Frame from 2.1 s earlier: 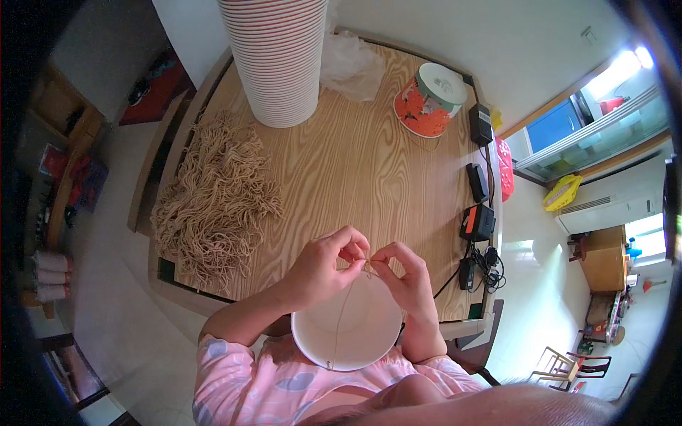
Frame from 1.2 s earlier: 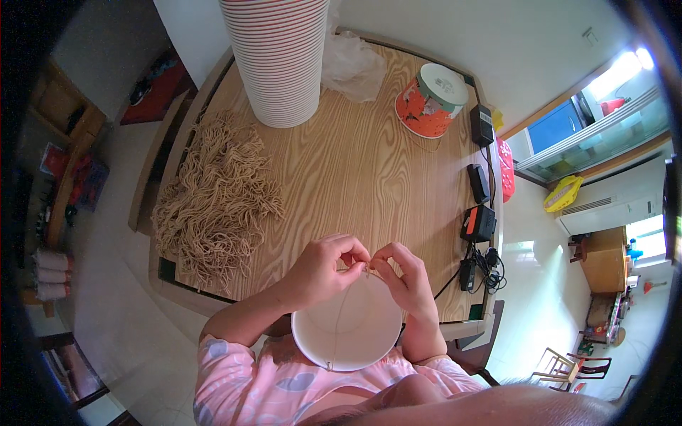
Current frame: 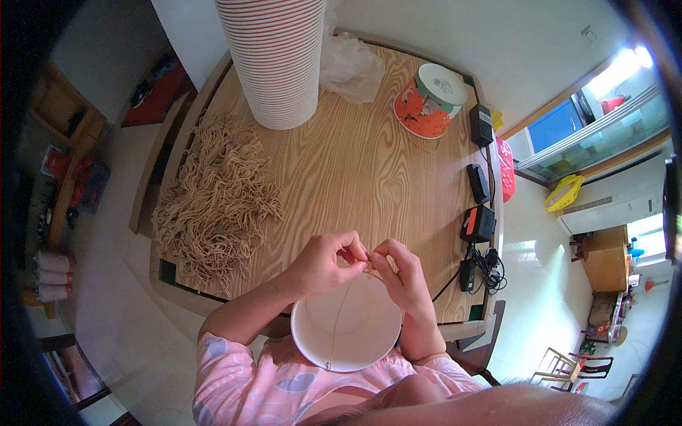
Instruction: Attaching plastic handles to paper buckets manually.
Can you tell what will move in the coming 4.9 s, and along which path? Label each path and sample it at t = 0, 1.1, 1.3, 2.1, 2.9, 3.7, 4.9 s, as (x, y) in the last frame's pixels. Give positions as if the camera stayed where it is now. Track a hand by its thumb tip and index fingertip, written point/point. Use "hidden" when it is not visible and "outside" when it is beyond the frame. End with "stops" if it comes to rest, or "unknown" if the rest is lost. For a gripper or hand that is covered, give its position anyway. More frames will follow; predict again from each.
right hand: (371, 260)/(375, 259) (373, 268)/(379, 263) (374, 269)/(379, 264) (369, 264)/(360, 255) (374, 262)/(366, 252) stops

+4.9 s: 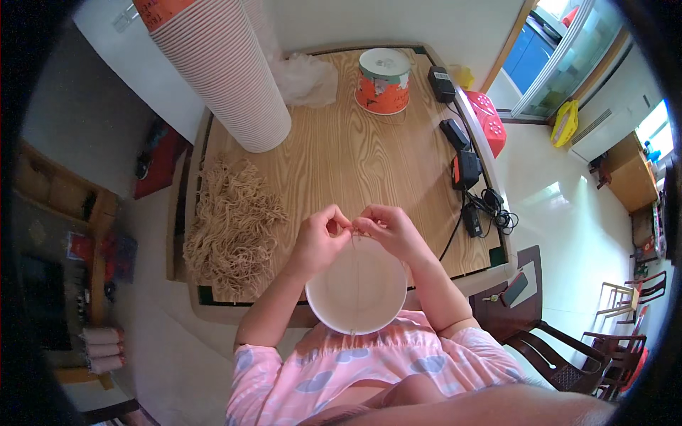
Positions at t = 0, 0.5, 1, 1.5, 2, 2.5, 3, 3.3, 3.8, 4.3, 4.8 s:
left hand: (349, 231)/(344, 229) (351, 229)/(345, 228) (347, 226)/(344, 222) (347, 230)/(346, 227) (343, 227)/(342, 226) (341, 221)/(341, 222) (344, 218)/(343, 218) (345, 221)/(343, 216) (343, 232)/(340, 216) (350, 231)/(347, 224) (343, 224)/(341, 224)

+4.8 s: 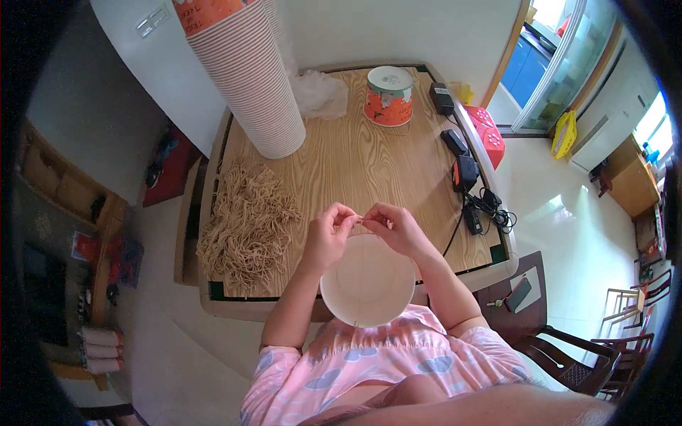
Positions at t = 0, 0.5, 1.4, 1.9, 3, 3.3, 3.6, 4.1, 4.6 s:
orange and green paper bucket: (368, 281) (372, 280) (371, 279) (372, 279) (377, 292) (377, 289) (376, 287) (369, 286) (368, 283)
tan string handle: (355, 271) (366, 269) (373, 261) (357, 266) (362, 277) (365, 277) (363, 276) (348, 276) (342, 275)
right hand: (366, 222)/(369, 223) (368, 221)/(368, 225) (367, 208)/(364, 212) (375, 225)/(375, 229) (375, 229)/(374, 233) (368, 225)/(366, 232) (369, 223)/(367, 225) (371, 233)/(375, 232) (371, 222)/(367, 227)

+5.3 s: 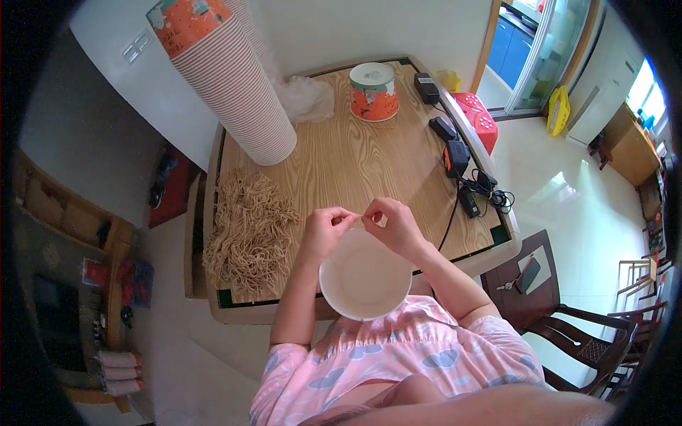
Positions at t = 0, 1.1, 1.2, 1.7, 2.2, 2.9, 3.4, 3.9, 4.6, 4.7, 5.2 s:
orange and green paper bucket: (365, 274) (366, 273) (366, 273) (369, 273) (372, 271) (371, 270) (372, 273) (370, 235) (369, 229) (368, 230) (364, 236)
tan string handle: (337, 266) (336, 262) (336, 262) (343, 265) (348, 265) (353, 267) (357, 268) (372, 265) (384, 254) stops
left hand: (354, 219)/(354, 217) (359, 216)/(359, 215) (361, 216)/(359, 216) (361, 220)/(360, 221) (357, 213)/(355, 215) (355, 212)/(354, 214) (350, 211)/(351, 215) (365, 244)/(364, 245) (375, 247)/(374, 242) stops
right hand: (367, 220)/(370, 216) (363, 208)/(363, 209) (363, 208)/(364, 209) (367, 204)/(372, 207) (364, 212)/(364, 220) (362, 215)/(363, 221) (369, 218)/(370, 223) (385, 270)/(384, 253) (396, 254)/(394, 248) (397, 253)/(395, 249) (397, 260)/(393, 255)

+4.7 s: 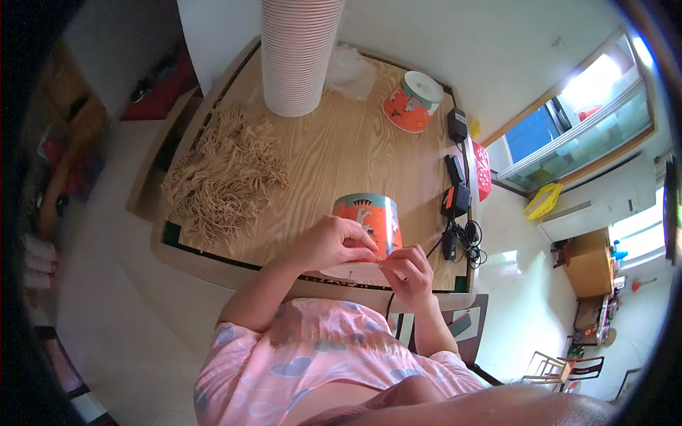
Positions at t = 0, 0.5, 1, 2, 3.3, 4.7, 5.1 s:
tan string handle: (373, 263) (375, 267) (383, 262) (384, 261) (385, 256) (372, 201) (374, 213)
left hand: (370, 254)/(370, 249) (372, 255)/(372, 251) (377, 251)/(376, 245) (380, 247)/(379, 240) (380, 241)/(380, 235) (367, 216)/(357, 229) (372, 230)/(368, 240)
right hand: (384, 266)/(387, 262) (382, 273)/(384, 267) (388, 264)/(392, 255) (391, 264)/(388, 252) (392, 259)/(389, 251) (409, 208)/(416, 209) (401, 208)/(409, 211)

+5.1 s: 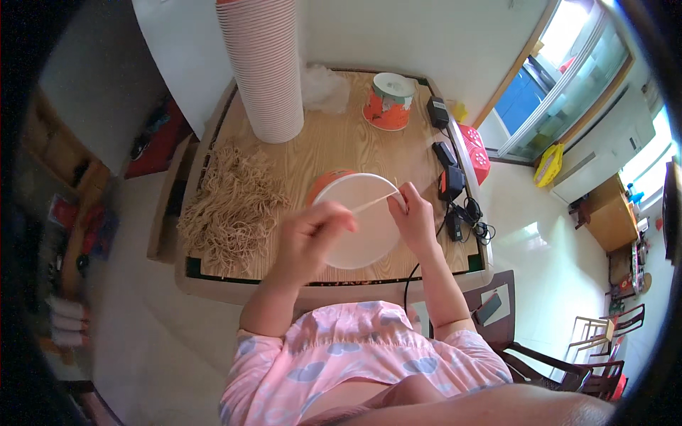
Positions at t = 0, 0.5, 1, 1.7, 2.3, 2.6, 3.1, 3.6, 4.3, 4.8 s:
orange and green paper bucket: (355, 218) (329, 232) (350, 241) (357, 215) (369, 190) (376, 185) (420, 75) (414, 68) (406, 72) (395, 82)
tan string handle: (360, 208) (364, 204) (355, 191) (344, 182) (378, 176) (396, 188) hidden hidden hidden hidden
left hand: (350, 218)/(351, 229) (364, 202)/(362, 203) (316, 203)/(313, 183) (336, 230)/(328, 209) (334, 225)/(338, 188) (340, 213)/(354, 184) (375, 185)/(372, 162) (402, 153)/(395, 139) stops
right hand: (391, 200)/(399, 201) (365, 207)/(372, 169) (373, 175)/(366, 192) (383, 176)/(372, 186) (410, 176)/(398, 159) (417, 168)/(405, 143) (465, 87)/(460, 74) (448, 78)/(444, 67) (438, 79)/(433, 68) (425, 85)/(419, 73)

